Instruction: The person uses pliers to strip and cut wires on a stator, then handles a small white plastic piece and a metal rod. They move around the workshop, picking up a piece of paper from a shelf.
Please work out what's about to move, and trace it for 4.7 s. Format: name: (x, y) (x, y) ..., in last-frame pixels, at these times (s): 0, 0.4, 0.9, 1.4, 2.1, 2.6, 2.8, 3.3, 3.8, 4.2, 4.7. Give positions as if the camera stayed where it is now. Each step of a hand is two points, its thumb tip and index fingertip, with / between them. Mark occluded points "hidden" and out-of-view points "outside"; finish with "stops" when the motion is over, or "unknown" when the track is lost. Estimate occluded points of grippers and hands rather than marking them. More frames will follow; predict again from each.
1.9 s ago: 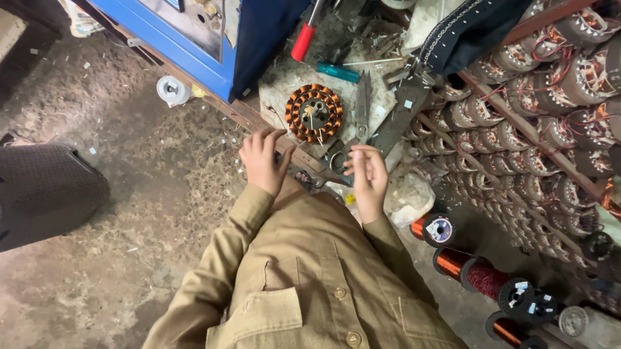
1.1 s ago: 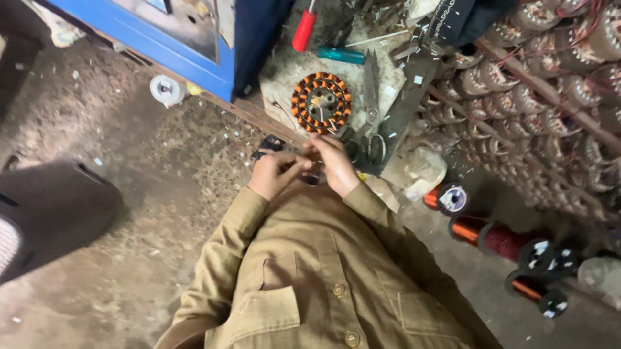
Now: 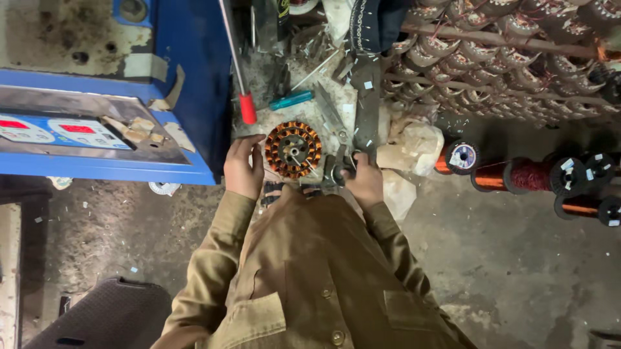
large metal scissors: (341, 134) (346, 135) (372, 127) (425, 177) (87, 327) outside outside outside outside outside outside
left hand: (257, 149)/(261, 138) (268, 147)/(268, 137) (252, 194)/(247, 186) (378, 164)/(386, 154) (53, 347)/(38, 334) outside outside outside outside outside outside
right hand: (344, 172)/(356, 156) (341, 170)/(353, 157) (368, 157)/(367, 160) (403, 204)/(398, 211) (173, 307)/(187, 295) outside outside outside outside outside outside

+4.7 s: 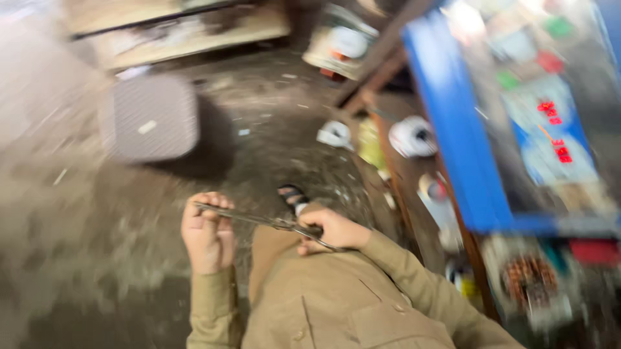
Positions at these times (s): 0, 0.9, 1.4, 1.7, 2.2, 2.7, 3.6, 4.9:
large metal scissors: (272, 222) (382, 319) outside outside outside outside hidden hidden
left hand: (208, 211)/(207, 199) (411, 273)/(414, 264) outside outside outside outside unknown
right hand: (299, 251)/(311, 236) (347, 336)/(350, 341) outside outside outside outside outside outside

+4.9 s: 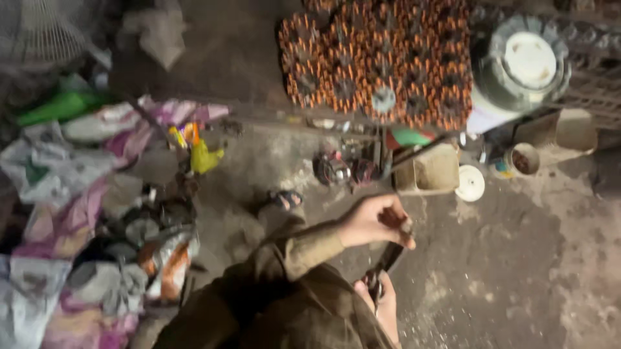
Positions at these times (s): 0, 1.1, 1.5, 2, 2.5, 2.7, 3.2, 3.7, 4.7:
large metal scissors: (382, 268) (359, 245) (372, 255) (429, 263) (547, 335) outside outside outside outside
left hand: (407, 246)/(402, 227) (393, 217)/(398, 212) (404, 233)/(412, 227) (471, 260)/(485, 257) outside outside outside outside outside
right hand: (357, 285)/(364, 285) (337, 251)/(341, 268) (348, 248)/(350, 268) (410, 250)/(410, 264) (509, 314)/(504, 324) outside outside outside outside

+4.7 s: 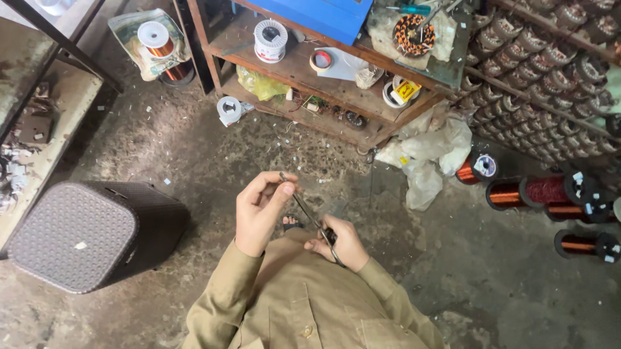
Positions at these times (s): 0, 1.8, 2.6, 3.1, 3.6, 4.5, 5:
large metal scissors: (312, 221) (318, 178) (312, 167) (332, 188) (324, 195) (330, 193) (332, 194)
clear plastic jar of white sleeves: (369, 75) (369, 75) (369, 75) (369, 75) (384, 60) (389, 69) (377, 68)
left hand: (290, 189)/(290, 178) (322, 163)/(326, 178) (320, 167)/(316, 179) (341, 190)/(336, 198) (333, 198)/(331, 203) (337, 195)/(333, 200) (339, 194)/(335, 199)

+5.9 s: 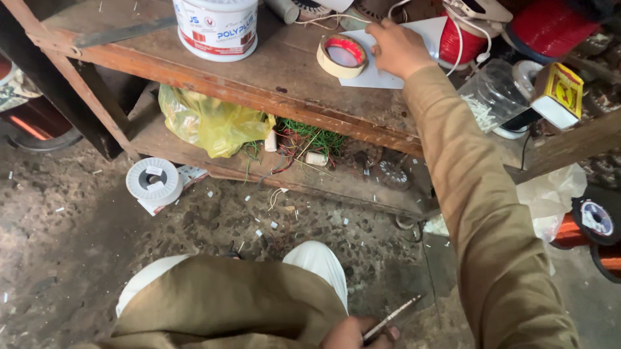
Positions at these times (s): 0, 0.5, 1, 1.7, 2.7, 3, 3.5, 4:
large metal scissors: (380, 327) (392, 328) (363, 299) (230, 207) (291, 192) (277, 258) outside outside
white paper sheet: (393, 56) (387, 65) (400, 22) (377, 277) (347, 205) (317, 303) hidden hidden
left hand: (391, 336)/(388, 337) (400, 337)/(396, 336) (381, 302)/(380, 314) (278, 188)/(271, 172) (315, 200)/(310, 199) (296, 267)/(293, 264) outside outside
right hand: (375, 49)/(367, 28) (383, 45)/(390, 32) outside/(428, 0) (353, 173)/(364, 169) (436, 5)/(533, 4) (374, 66)/(455, 61) outside unknown

